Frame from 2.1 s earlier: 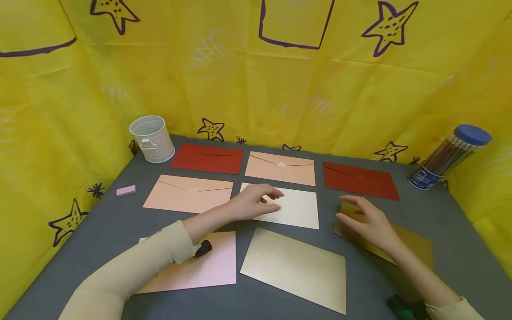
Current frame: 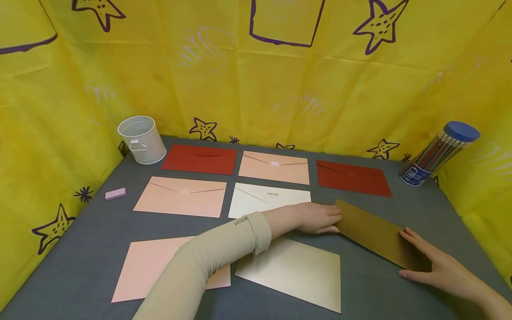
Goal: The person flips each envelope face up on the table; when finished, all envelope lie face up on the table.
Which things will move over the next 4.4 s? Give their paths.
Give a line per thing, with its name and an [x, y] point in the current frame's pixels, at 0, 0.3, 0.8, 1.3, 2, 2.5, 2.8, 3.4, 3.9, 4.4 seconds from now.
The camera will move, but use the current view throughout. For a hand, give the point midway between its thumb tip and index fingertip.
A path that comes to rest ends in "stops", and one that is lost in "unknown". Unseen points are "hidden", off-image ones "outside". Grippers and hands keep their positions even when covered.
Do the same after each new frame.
gold envelope: [382, 235] [386, 235] [392, 225] [377, 213] [363, 216] [363, 216] [363, 218] [359, 220] stops
left hand: [339, 227] [341, 224] [343, 210] [336, 199] [323, 211] [324, 212] [323, 216] [316, 212] [252, 226] [180, 267]
right hand: [400, 251] [403, 249] [410, 239] [417, 230] [399, 225] [399, 223] [398, 224] [363, 210] [289, 217] [231, 253]

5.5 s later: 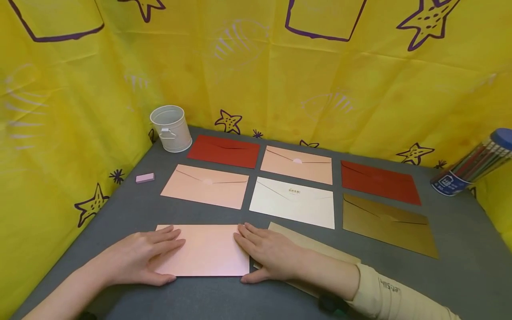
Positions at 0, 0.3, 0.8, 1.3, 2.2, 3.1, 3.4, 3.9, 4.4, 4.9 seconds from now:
pink envelope: [200, 250] [200, 249] [199, 234] [190, 226] [183, 230] stops
left hand: [175, 263] [170, 266] [155, 246] [139, 213] [148, 203] [149, 205] [148, 207] [168, 204] [241, 231] [271, 259]
right hand: [234, 259] [232, 260] [229, 243] [229, 225] [222, 227] [221, 230] [221, 230] [234, 225] [284, 234] [322, 276]

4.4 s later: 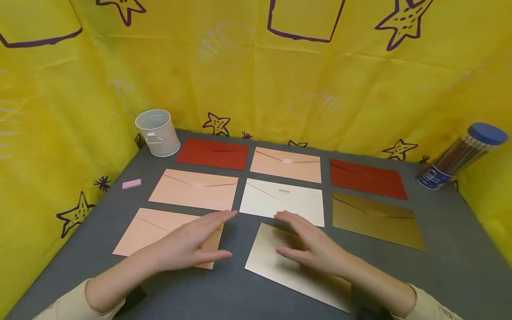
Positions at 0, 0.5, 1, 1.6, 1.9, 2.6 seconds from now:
gold envelope: [300, 268] [300, 268] [304, 260] [306, 259] [311, 257] [286, 245]
left hand: [230, 233] [261, 260] [265, 258] [265, 260] [264, 259] [248, 222]
right hand: [273, 234] [311, 275] [323, 282] [324, 284] [333, 279] [319, 246]

